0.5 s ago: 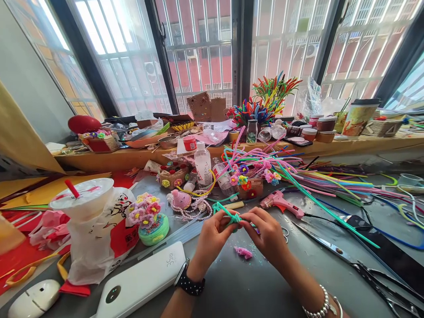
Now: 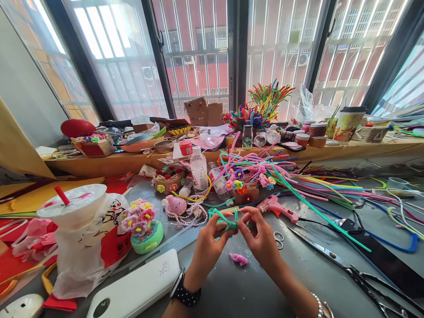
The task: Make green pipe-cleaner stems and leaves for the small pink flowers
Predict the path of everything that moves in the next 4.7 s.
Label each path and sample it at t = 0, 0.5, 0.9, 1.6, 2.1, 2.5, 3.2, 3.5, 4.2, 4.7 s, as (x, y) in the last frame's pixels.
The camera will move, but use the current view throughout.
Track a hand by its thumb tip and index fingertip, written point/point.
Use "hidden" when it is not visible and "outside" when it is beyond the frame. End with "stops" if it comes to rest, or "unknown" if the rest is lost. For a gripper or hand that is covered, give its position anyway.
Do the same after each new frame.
green pipe cleaner: (232, 223) (232, 222) (232, 224) (234, 223) (234, 225) (234, 227) (234, 226) (238, 234) (239, 234) (233, 230)
left hand: (236, 230)/(233, 216) (237, 229)/(234, 219) (236, 229)/(234, 221) (234, 228)/(238, 225) (234, 230)/(240, 228) (232, 231)/(239, 227) (233, 231)/(238, 231) (242, 239)/(241, 244) (241, 236)/(245, 240) (242, 241)/(246, 247)
right hand: (241, 222)/(239, 214) (242, 224)/(236, 222) (238, 224)/(237, 226) (239, 226)/(238, 230) (237, 227)/(239, 238) (238, 223)/(241, 239) (238, 222)/(239, 236) (242, 226)/(247, 239) (239, 232)/(246, 245) (235, 233)/(241, 244)

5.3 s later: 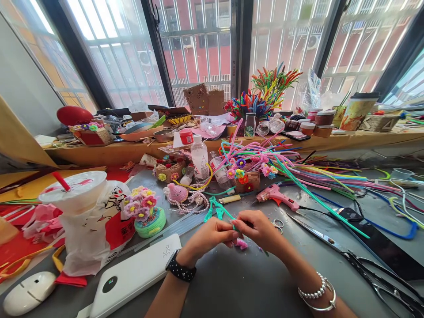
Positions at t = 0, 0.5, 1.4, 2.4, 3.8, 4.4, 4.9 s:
green pipe cleaner: (234, 223) (232, 211) (237, 218) stops
left hand: (241, 233)/(240, 247) (235, 217)/(238, 221) (238, 223)/(241, 232) (242, 224)/(248, 227) (235, 215)/(236, 212) stops
right hand: (234, 220)/(243, 236) (240, 214)/(242, 219) (239, 220)/(238, 216) (237, 216)/(233, 219) (239, 211)/(233, 206) (238, 212)/(234, 214) (239, 211)/(235, 213)

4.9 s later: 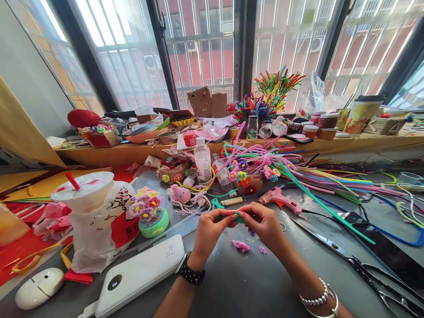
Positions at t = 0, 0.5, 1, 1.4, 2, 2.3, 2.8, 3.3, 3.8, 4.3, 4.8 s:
left hand: (237, 217)/(237, 213) (237, 216)/(238, 214) (233, 214)/(234, 211) (241, 224)/(246, 212) (243, 227)/(246, 239) (246, 229)/(248, 237) (245, 229)/(245, 249) (247, 232)/(249, 249) (245, 231)/(249, 245) (247, 232)/(244, 249) (244, 226)/(241, 245)
right hand: (241, 213)/(237, 215) (241, 209)/(243, 221) (246, 207)/(246, 217) (240, 213)/(241, 222) (239, 216)/(238, 221) (238, 219)/(235, 221) (248, 226)/(232, 226) (246, 226)/(234, 228) (245, 226)/(235, 229) (248, 210)/(240, 212) (239, 216)/(239, 220)

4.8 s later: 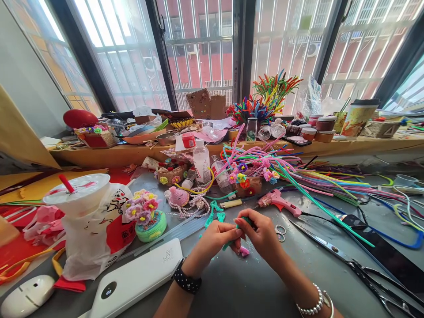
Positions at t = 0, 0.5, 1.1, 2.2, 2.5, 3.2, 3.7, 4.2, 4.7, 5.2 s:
green pipe cleaner: (238, 227) (239, 225) (242, 221) (242, 218) (242, 216) (241, 218) (239, 216) (239, 220) stops
left hand: (244, 229)/(241, 249) (242, 228)/(238, 248) (244, 232)/(245, 213) (236, 223)/(239, 218) (235, 223)/(241, 213) (234, 226)/(243, 216) (237, 221)/(240, 212) (236, 219)/(238, 216) stops
right hand: (238, 219)/(238, 224) (239, 218)/(244, 234) (248, 210)/(254, 225) (239, 221)/(235, 219) (242, 219)/(237, 216) (244, 218)/(238, 212) (242, 219)/(235, 211) (241, 221)/(236, 217) (238, 228)/(232, 217) (239, 225)/(231, 216)

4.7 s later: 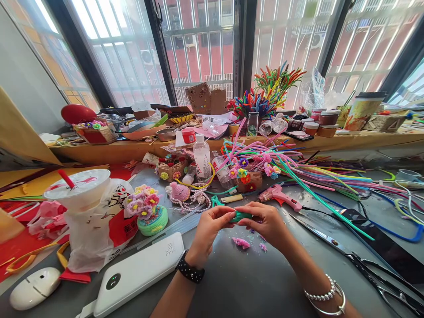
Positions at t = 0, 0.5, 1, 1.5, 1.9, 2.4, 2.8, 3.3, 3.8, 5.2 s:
green pipe cleaner: (239, 216) (238, 215) (240, 210) (240, 213) (236, 226) (242, 219) (243, 212) (242, 208) (240, 211) (239, 230)
left hand: (236, 213)/(236, 212) (236, 214)/(236, 212) (233, 216)/(239, 214) (231, 219)/(240, 213) (230, 215)/(230, 208) (236, 217)/(239, 219) (238, 216)/(241, 218) (243, 221)/(247, 220) (238, 224)/(243, 218) (237, 215)/(235, 226)
right hand: (238, 222)/(233, 211) (240, 219)/(232, 211) (243, 213)/(237, 207) (242, 215)/(236, 210) (241, 230)/(238, 228) (247, 220)/(245, 220) (249, 211)/(248, 212) (248, 206)/(249, 207) (245, 211)/(243, 211) (244, 232)/(246, 231)

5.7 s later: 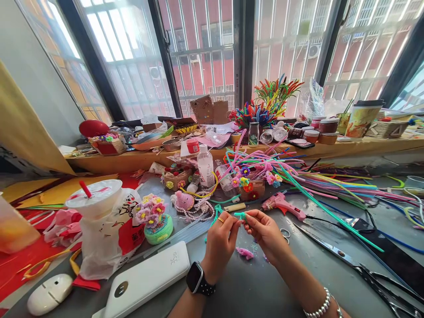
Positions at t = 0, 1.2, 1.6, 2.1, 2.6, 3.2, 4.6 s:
green pipe cleaner: (240, 216) (247, 233) (240, 233) (238, 224) (241, 218) (238, 215) (243, 216)
left hand: (239, 223)/(241, 229) (241, 230)/(240, 234) (240, 224)/(238, 238) (236, 217)/(236, 226) (239, 225)/(244, 218) (231, 216)/(232, 215) (242, 223)/(239, 231)
right hand: (247, 216)/(246, 216) (241, 234)/(248, 226) (245, 233)/(251, 224) (243, 222)/(250, 218) (246, 217)/(252, 215) (252, 208)/(245, 216) (247, 216)/(245, 220)

